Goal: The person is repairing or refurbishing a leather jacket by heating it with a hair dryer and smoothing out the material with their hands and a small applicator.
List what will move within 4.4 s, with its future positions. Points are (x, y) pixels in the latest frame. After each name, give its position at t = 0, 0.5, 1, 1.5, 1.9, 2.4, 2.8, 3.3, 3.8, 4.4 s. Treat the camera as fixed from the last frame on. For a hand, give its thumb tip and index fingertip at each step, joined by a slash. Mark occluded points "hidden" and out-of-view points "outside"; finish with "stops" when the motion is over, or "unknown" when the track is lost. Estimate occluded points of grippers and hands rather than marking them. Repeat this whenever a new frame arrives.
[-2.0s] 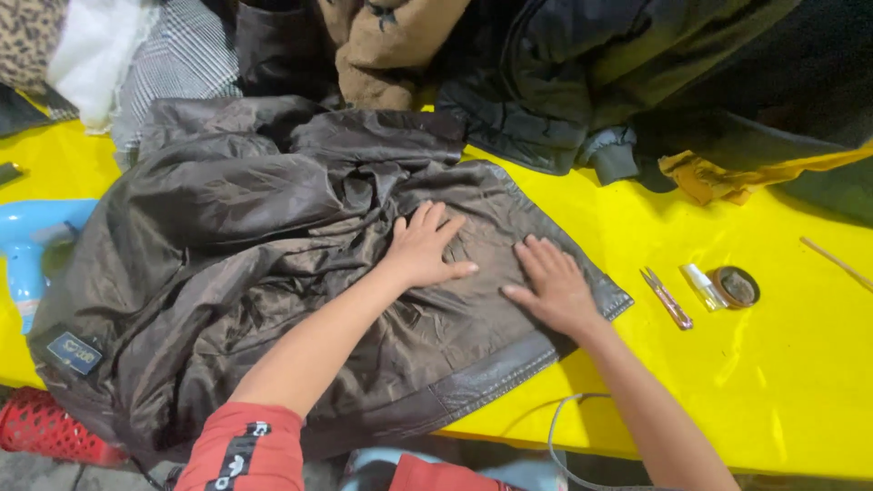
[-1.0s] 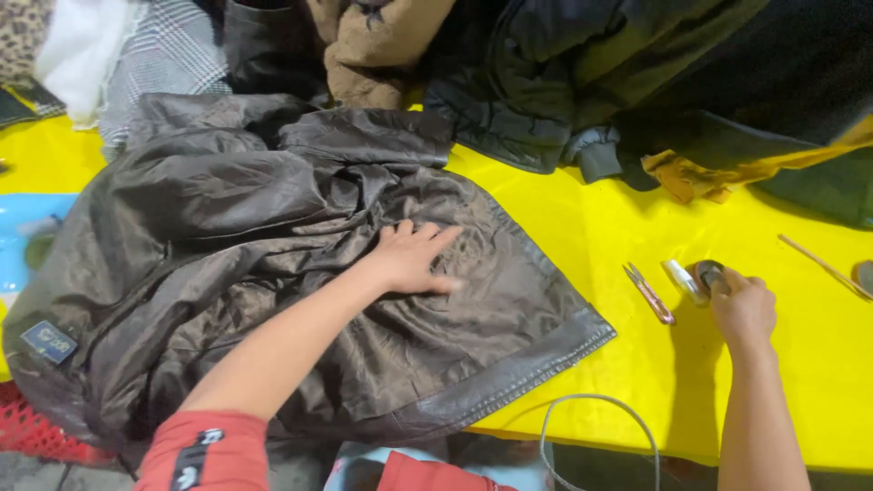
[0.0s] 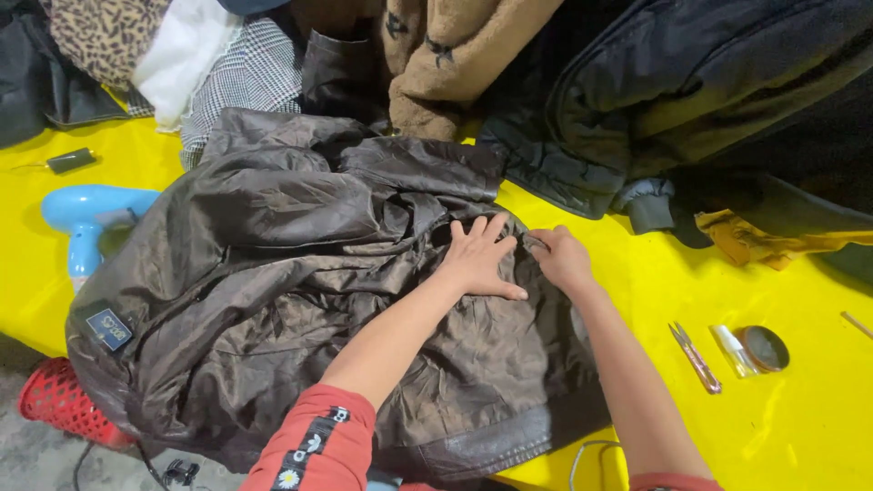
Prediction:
small gray applicator pad: (532, 241) (572, 318) (571, 298) (624, 377) (544, 258) (570, 296) (515, 282) (547, 288) (540, 269) (521, 256)
left hand: (522, 298)/(509, 245) (523, 302)/(518, 242) (521, 291)/(525, 252) (519, 291)/(517, 245) (517, 293)/(514, 245) (522, 310)/(512, 239) (522, 313)/(508, 236) (522, 281)/(509, 235) (515, 250)/(502, 211) (501, 224)/(498, 200)
right hand: (532, 245)/(528, 230) (576, 327)/(574, 316) (576, 310)/(572, 296) (627, 378)/(616, 366) (545, 264)/(540, 253) (567, 312)/(562, 297) (516, 292)/(511, 277) (545, 304)/(543, 288) (537, 281)/(536, 265) (519, 263)/(517, 247)

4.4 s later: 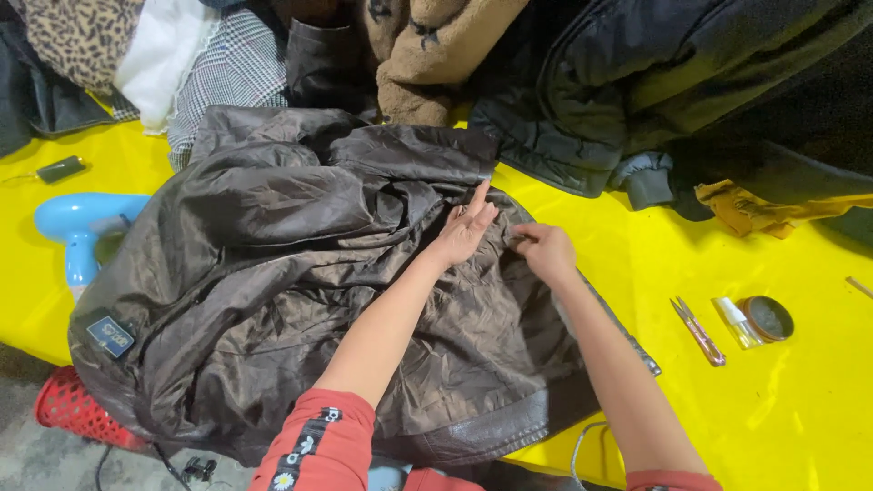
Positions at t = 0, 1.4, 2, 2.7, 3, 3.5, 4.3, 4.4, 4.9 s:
small gray applicator pad: (516, 237) (556, 236) (566, 272) (626, 330) (623, 365) (605, 351) (610, 346) (582, 355) (626, 351)
left hand: (493, 206)/(491, 181) (511, 259)/(502, 242) (514, 267)/(503, 247) (509, 263)/(520, 237) (501, 254)/(519, 236) (500, 247)/(514, 235) (523, 415)/(541, 342) (520, 423)/(542, 338) (516, 429)/(543, 335)
right hand: (515, 244)/(512, 228) (560, 247)/(558, 240) (570, 281)/(562, 269) (633, 337)/(621, 323) (632, 376)/(620, 361) (610, 370)/(600, 353) (611, 365)/(602, 341) (584, 373)/(575, 346) (634, 360)/(625, 347)

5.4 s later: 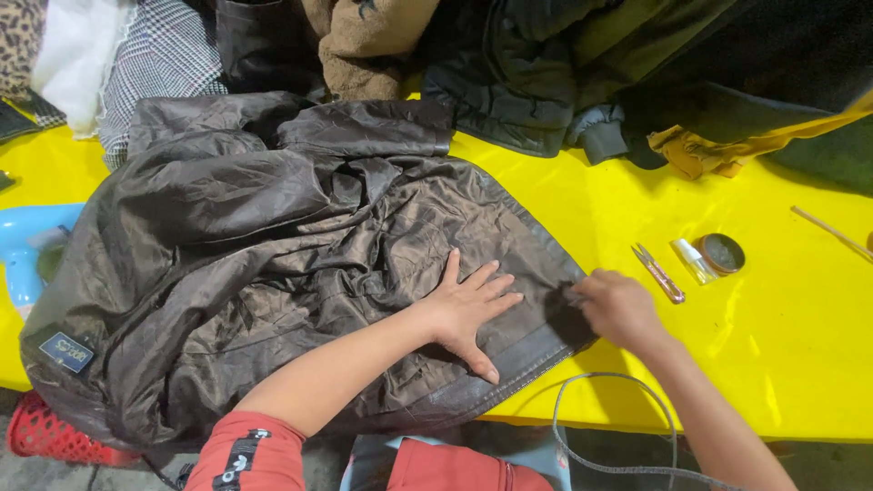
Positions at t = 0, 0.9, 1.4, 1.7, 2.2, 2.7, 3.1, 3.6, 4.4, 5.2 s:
small gray applicator pad: (573, 295) (537, 285) (515, 252) (545, 226) (536, 228) (548, 233) (551, 261) (584, 268) (627, 222) (618, 221)
left hand: (498, 386)/(517, 295) (498, 384)/(519, 297) (498, 381)/(519, 305) (493, 379)/(525, 304) (492, 379)/(525, 304) (493, 380)/(525, 305) (491, 381)/(523, 305) (494, 381)/(523, 307) (478, 383)/(521, 326) (480, 375)/(518, 328)
right hand: (582, 307)/(574, 294) (547, 292)/(542, 279) (527, 259)/(524, 246) (553, 232)/(548, 227) (547, 233)/(540, 233) (560, 240)/(552, 238) (566, 271)/(554, 262) (603, 275)/(586, 272) (663, 222)/(665, 209) (614, 222)/(601, 214)

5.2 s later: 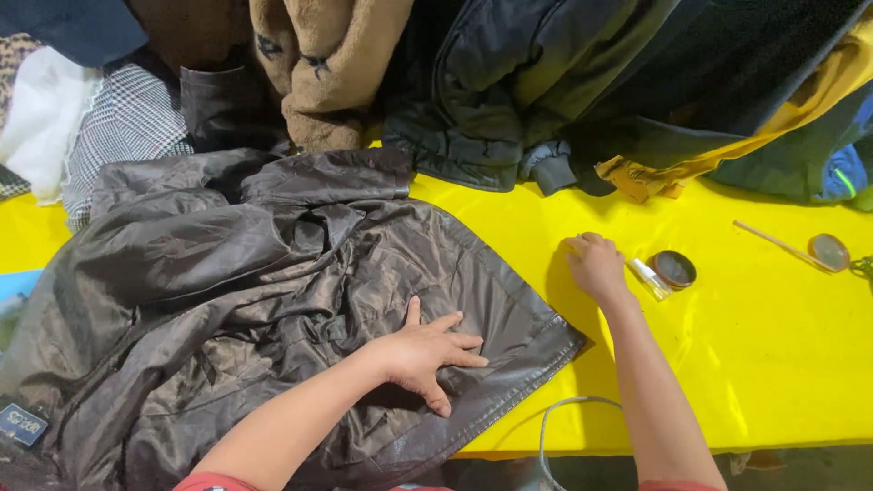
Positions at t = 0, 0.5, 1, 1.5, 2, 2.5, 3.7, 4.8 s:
small gray applicator pad: (576, 250) (677, 263) (673, 271) stops
metal thread snips: (616, 295) (616, 295) (614, 292) (641, 283) (532, 298) (555, 267) (587, 290) (587, 290)
small clear spray bottle with white cap: (649, 278) (649, 278) (649, 278) (649, 278) (649, 278) (649, 278) (623, 243) (521, 205)
left hand: (447, 414)/(485, 362) (446, 413)/(486, 361) (442, 415)/(479, 365) (484, 365)/(478, 323) (491, 367)/(491, 328) (487, 368)/(496, 329) stops
right hand: (573, 250)/(561, 244) (668, 260)/(684, 249) (611, 296)/(621, 292) (644, 292)/(646, 282) (541, 309)/(534, 299) (558, 271)/(556, 261) (617, 255)/(626, 225) (504, 216)/(506, 185)

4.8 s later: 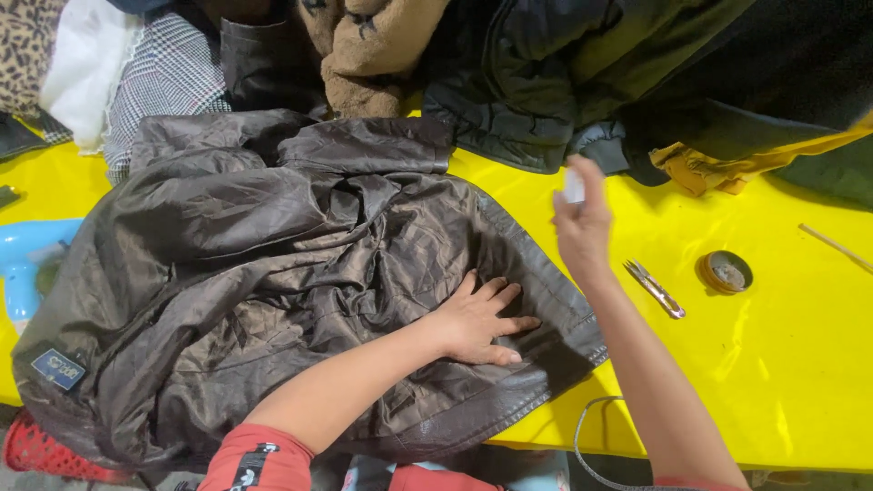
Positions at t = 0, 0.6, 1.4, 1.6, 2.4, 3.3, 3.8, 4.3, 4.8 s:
small clear spray bottle with white cap: (573, 190) (527, 231) (611, 301) (662, 277) (709, 304) stops
left hand: (520, 358)/(532, 322) (520, 358)/(533, 322) (522, 361)/(532, 323) (528, 363)/(536, 322) (540, 300)/(550, 271) (484, 258)/(475, 224) (475, 250)/(475, 222) (472, 253)/(473, 222) (455, 270)/(456, 242)
right hand: (551, 200)/(557, 167) (520, 238)/(513, 206) (605, 306)/(594, 275) (646, 287)/(646, 256) (543, 321)/(550, 283) (515, 280)/(521, 242) (550, 351)/(547, 311) (501, 336)/(498, 291) (539, 305)/(550, 274)

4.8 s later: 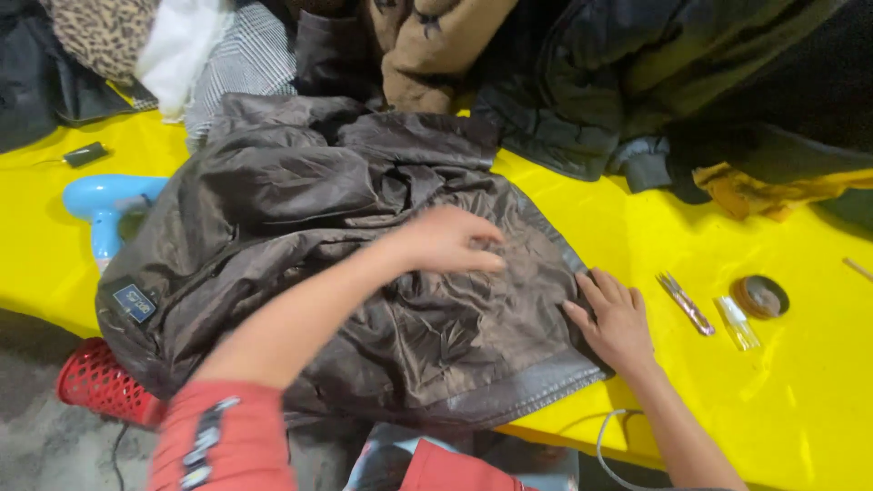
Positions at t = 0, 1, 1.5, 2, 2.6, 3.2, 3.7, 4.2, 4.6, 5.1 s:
blue hair dryer: (106, 203) (109, 196) (59, 192) (228, 229) (501, 289) (531, 234) (450, 169) (494, 255) (438, 192) (433, 256)
left hand: (492, 255)/(494, 231) (130, 219)/(103, 248) (84, 222)/(66, 221) unknown

